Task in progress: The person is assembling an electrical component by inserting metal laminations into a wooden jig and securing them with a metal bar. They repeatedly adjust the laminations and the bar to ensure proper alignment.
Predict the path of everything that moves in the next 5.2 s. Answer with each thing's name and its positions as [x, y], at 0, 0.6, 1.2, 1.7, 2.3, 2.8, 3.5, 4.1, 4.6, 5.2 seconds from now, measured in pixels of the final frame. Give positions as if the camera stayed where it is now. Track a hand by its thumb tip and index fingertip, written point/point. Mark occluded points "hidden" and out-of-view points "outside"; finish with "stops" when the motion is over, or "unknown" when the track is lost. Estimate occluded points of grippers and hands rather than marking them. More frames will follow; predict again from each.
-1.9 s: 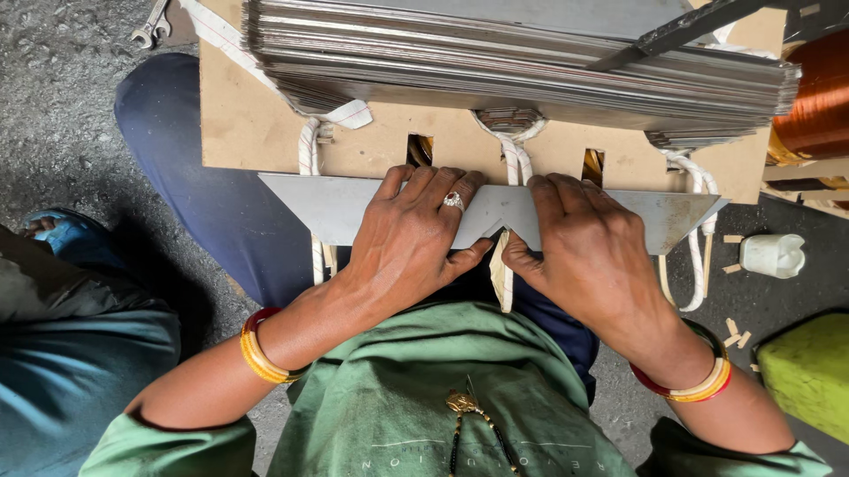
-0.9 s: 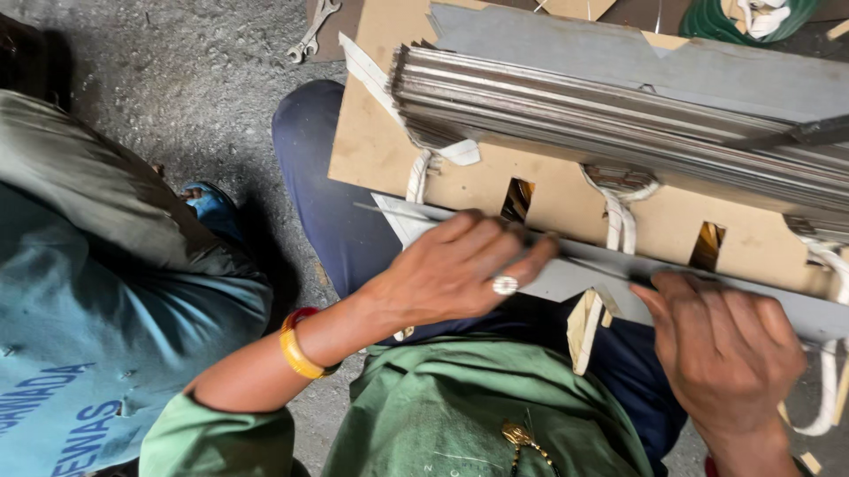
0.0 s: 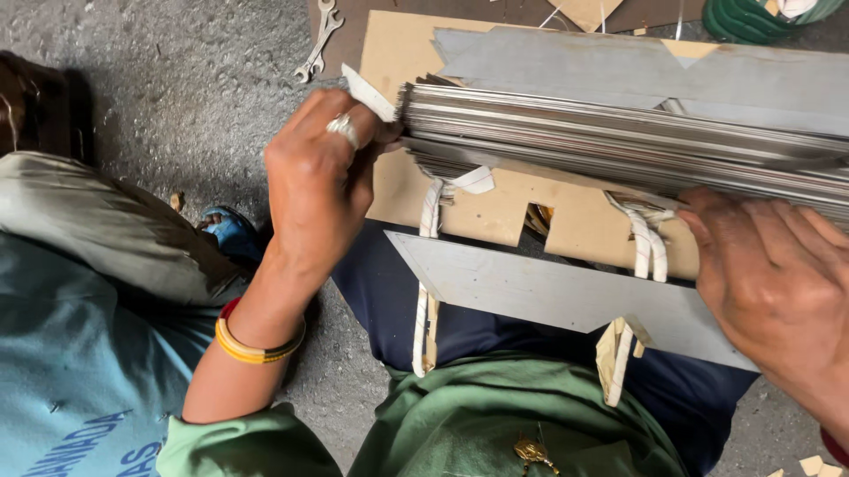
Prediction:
grey notched steel lamination: [624, 188] [682, 188] [674, 187] [668, 192] [668, 192] hidden hidden hidden hidden hidden
grey notched steel lamination: [617, 298] [617, 298] [617, 298] [617, 298] [617, 298] [617, 298] [639, 304] [714, 201] [707, 194] [642, 186]
left hand: [376, 148]/[388, 132] [478, 189]/[494, 147] [607, 193]/[616, 187] [433, 181]/[456, 163] [467, 167]/[483, 162] [495, 193]/[511, 164] [594, 331]/[606, 272] [666, 229]/[692, 215] [687, 209]/[714, 201] [620, 188]/[637, 183]
right hand: [691, 225]/[697, 207] [714, 203]/[760, 215] [707, 201]/[747, 221] [837, 230]/[828, 231] outside/[833, 237] [801, 233]/[801, 239] [655, 329]/[710, 294] outside outside outside

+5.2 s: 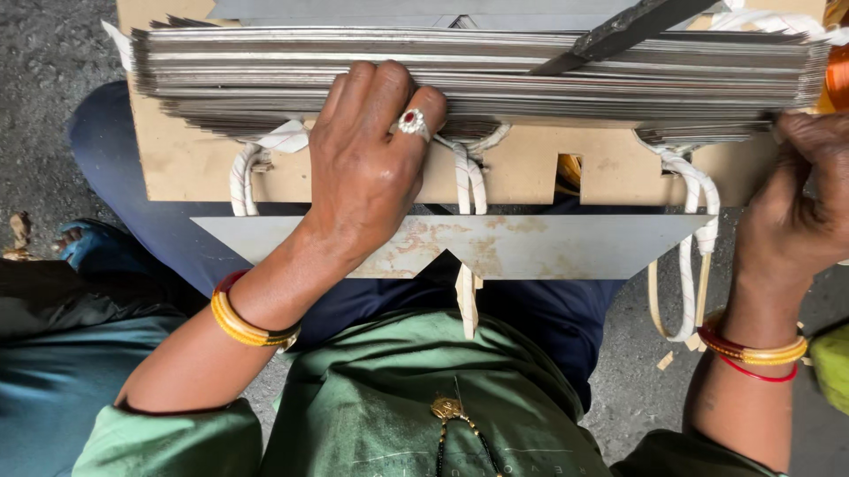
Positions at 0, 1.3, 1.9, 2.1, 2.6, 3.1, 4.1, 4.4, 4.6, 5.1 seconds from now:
rust-spotted notched steel lamination: [448, 237] [448, 237] [448, 237] [453, 236] [407, 155] [411, 117] [447, 117] [461, 119] stops
left hand: [421, 120]/[428, 112] [302, 138]/[313, 126] [408, 243]/[391, 161] [423, 289]/[403, 213] [147, 139]/[126, 125] [141, 119]/[127, 105] [155, 144]/[143, 121] [186, 143]/[182, 137] [178, 142]/[176, 131] [202, 133]/[205, 124]
right hand: [798, 160]/[778, 145] [742, 155]/[735, 142] [586, 211]/[611, 185] [474, 261]/[514, 198] [523, 187]/[545, 184] [515, 166]/[534, 153] [532, 130]/[538, 120] [530, 125]/[544, 131] [533, 113]/[549, 131] [559, 103]/[558, 118]

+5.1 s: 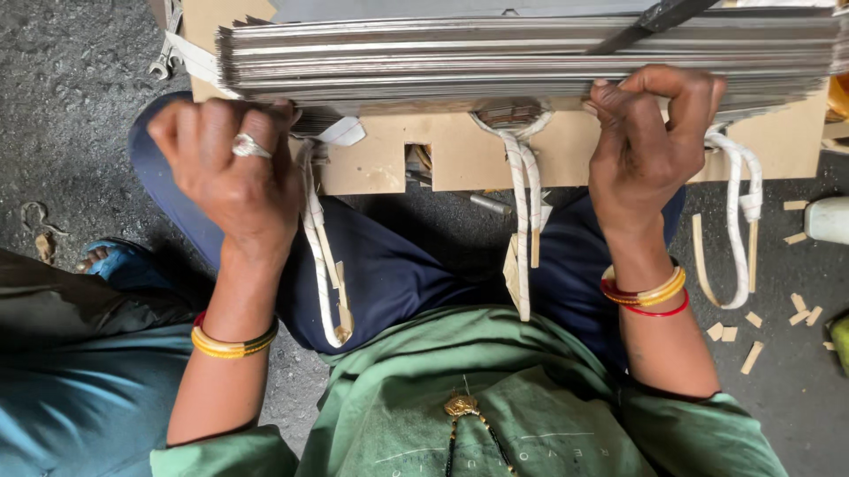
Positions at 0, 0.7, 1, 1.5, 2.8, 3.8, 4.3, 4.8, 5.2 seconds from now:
bundle of notched steel laminations: [508, 7] [508, 7] [508, 7] outside outside hidden hidden [537, 249] [506, 237]
left hand: [270, 128]/[277, 118] [287, 107]/[287, 122] [316, 112]/[302, 106] [406, 26]/outside [403, 17]/outside unknown
right hand: [602, 88]/[603, 100] [592, 99]/[595, 115] [623, 141]/[631, 102] outside [624, 28]/outside unknown

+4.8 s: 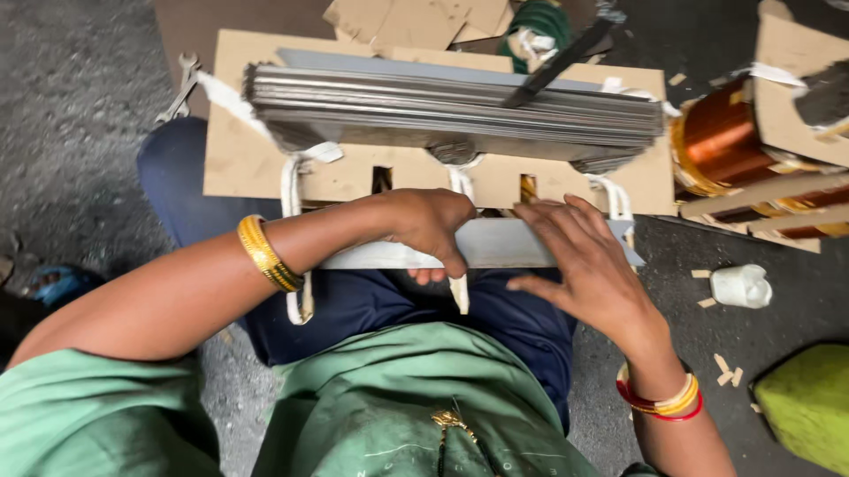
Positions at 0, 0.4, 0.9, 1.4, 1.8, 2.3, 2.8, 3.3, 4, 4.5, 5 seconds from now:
bundle of notched steel laminations: [471, 244] [449, 239] [440, 237] [435, 236] [448, 246] [443, 240] [402, 249] [628, 81] [464, 251] [458, 238] [453, 239]
left hand: [458, 277]/[466, 264] [424, 267]/[441, 186] [418, 267]/[426, 211] [404, 249]/[420, 212] [412, 270]/[406, 262] [427, 272]/[420, 208] [330, 240]/[363, 212] [486, 189]/[488, 79] [499, 251]/[506, 220] [446, 282]/[440, 204] [449, 265]/[433, 211]
right hand: [512, 283]/[517, 200] [524, 274]/[526, 215] [461, 252]/[476, 210] [481, 232]/[497, 223] [486, 258]/[500, 262] [488, 268]/[495, 210] [444, 270]/[460, 238] [463, 325]/[472, 310] [504, 287]/[532, 207] [473, 271]/[487, 210] [467, 258]/[473, 217]

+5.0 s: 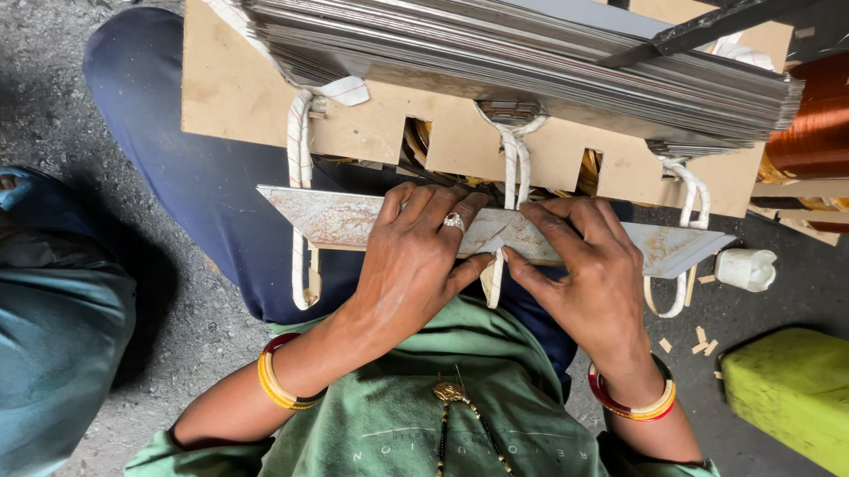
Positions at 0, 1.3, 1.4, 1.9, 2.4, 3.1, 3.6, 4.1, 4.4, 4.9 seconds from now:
left hand: [487, 259]/[479, 193] [493, 254]/[491, 186] [492, 256]/[491, 185] [496, 275]/[490, 209] [495, 274]/[489, 210] [503, 272]/[492, 222] [502, 269]/[485, 227] [500, 271]/[492, 211] [504, 269]/[490, 220] [503, 268]/[499, 215]
right hand: [509, 252]/[526, 206] [527, 248]/[544, 199] [532, 248]/[548, 195] [537, 252]/[548, 206] [533, 255]/[544, 209] [531, 256]/[545, 212] [527, 266]/[547, 214] [530, 262]/[548, 206] stops

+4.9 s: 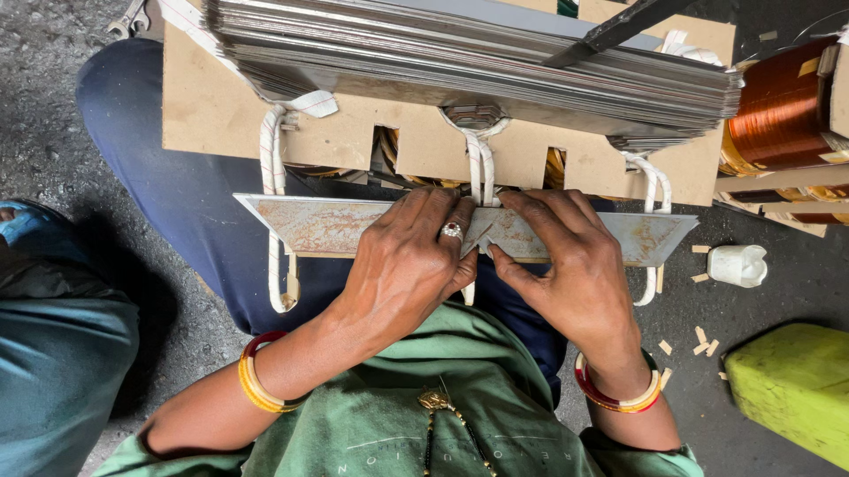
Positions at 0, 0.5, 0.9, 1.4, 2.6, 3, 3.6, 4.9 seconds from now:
single thin steel lamination: hidden hidden hidden [459, 192] [453, 103] [456, 99] [463, 103] [467, 100]
left hand: [472, 261]/[465, 211] [464, 268]/[459, 214] [459, 252]/[484, 221] [270, 161]/[256, 138] [247, 134]/[234, 76] [234, 132]/[237, 70] [228, 143]/[235, 71] [268, 83]/[273, 48]
right hand: [497, 251]/[506, 194] [493, 248]/[500, 202] [519, 253]/[549, 222] [558, 231]/[590, 246] [523, 133]/[536, 128] [509, 124]/[521, 114] [517, 126]/[530, 130] [478, 116]/[499, 103]

